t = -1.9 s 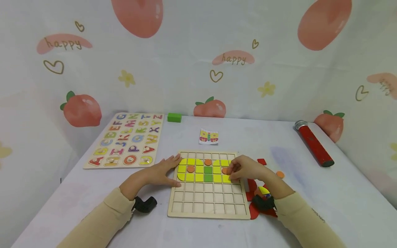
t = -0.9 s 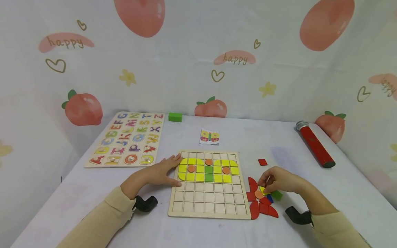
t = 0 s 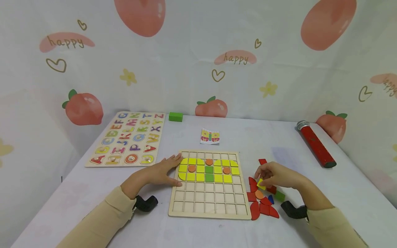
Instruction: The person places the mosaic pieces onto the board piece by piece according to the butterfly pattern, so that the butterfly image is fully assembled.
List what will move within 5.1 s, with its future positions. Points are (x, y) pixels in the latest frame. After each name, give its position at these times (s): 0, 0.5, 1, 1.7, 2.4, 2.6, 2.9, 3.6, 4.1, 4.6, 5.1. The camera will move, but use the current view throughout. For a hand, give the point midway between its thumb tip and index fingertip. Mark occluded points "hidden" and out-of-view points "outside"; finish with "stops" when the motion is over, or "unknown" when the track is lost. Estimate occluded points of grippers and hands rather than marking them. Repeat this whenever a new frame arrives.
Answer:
yellow quarter-circle tile: (261, 184) (239, 178) (236, 179) stops
red quarter-circle tile: (252, 182) (252, 182) (252, 182) (252, 182) (252, 182) (252, 182) (252, 182) (236, 169) (200, 174) (180, 181) (181, 187)
right hand: (255, 185) (241, 177) (238, 179) (252, 163) (254, 171) (250, 182) (250, 183) (231, 170) (197, 173) (179, 179) (178, 186)

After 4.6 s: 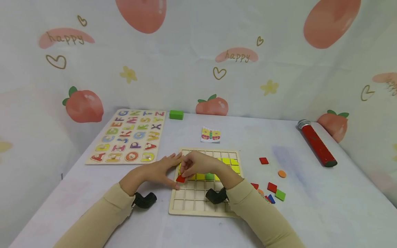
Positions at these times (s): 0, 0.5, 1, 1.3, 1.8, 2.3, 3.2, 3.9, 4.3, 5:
red square tile: (264, 161) (264, 161) (264, 161) (264, 161) (264, 161) (264, 161) (263, 160) (237, 159) (218, 166) (192, 180)
right hand: (180, 177) (179, 184) (186, 180) (207, 169) (239, 153) (257, 151) (262, 161) (236, 157) (217, 165) (192, 179)

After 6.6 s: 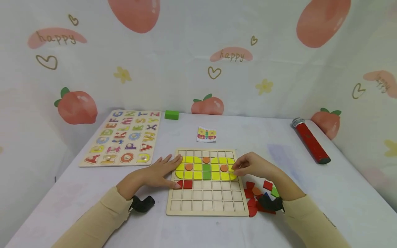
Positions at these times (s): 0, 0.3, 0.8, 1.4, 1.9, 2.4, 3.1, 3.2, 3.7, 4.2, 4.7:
red square tile: (268, 185) (268, 185) (267, 185) (268, 184) (252, 177) (222, 173) (197, 184) stops
right hand: (231, 173) (246, 177) (266, 186) (267, 187) (250, 177) (220, 173) (198, 184) (197, 184) (198, 184) (221, 183) (254, 183)

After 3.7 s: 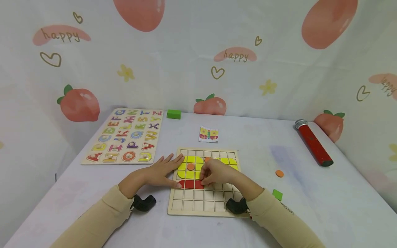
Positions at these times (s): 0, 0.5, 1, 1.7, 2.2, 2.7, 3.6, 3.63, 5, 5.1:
green square tile: (278, 195) (278, 195) (278, 195) (277, 194) (277, 193) (279, 191) (245, 178) (242, 178) (209, 185) (209, 185)
right hand: (199, 185) (223, 184) (256, 184) (277, 193) (277, 197) (276, 194) (241, 178) (239, 178) (209, 184) (209, 184)

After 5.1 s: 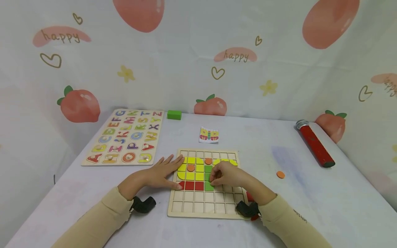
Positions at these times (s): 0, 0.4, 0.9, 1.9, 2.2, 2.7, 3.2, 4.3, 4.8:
red square tile: (251, 196) (251, 196) (251, 196) (251, 196) (250, 196) (251, 196) (245, 187) (219, 186) (219, 186)
right hand: (209, 185) (215, 183) (239, 187) (247, 190) (247, 196) (248, 198) (241, 186) (217, 186) (230, 187)

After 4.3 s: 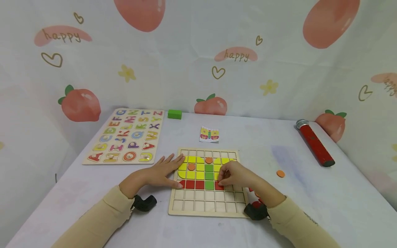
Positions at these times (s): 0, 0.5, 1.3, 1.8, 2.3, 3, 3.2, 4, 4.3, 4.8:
red square tile: hidden hidden (264, 208) (264, 208) (264, 205) (261, 201) (260, 194) (228, 186) stops
right hand: (217, 185) (230, 186) (263, 209) (263, 210) (264, 209) (258, 203) (257, 198) (228, 184) (227, 186) (233, 191)

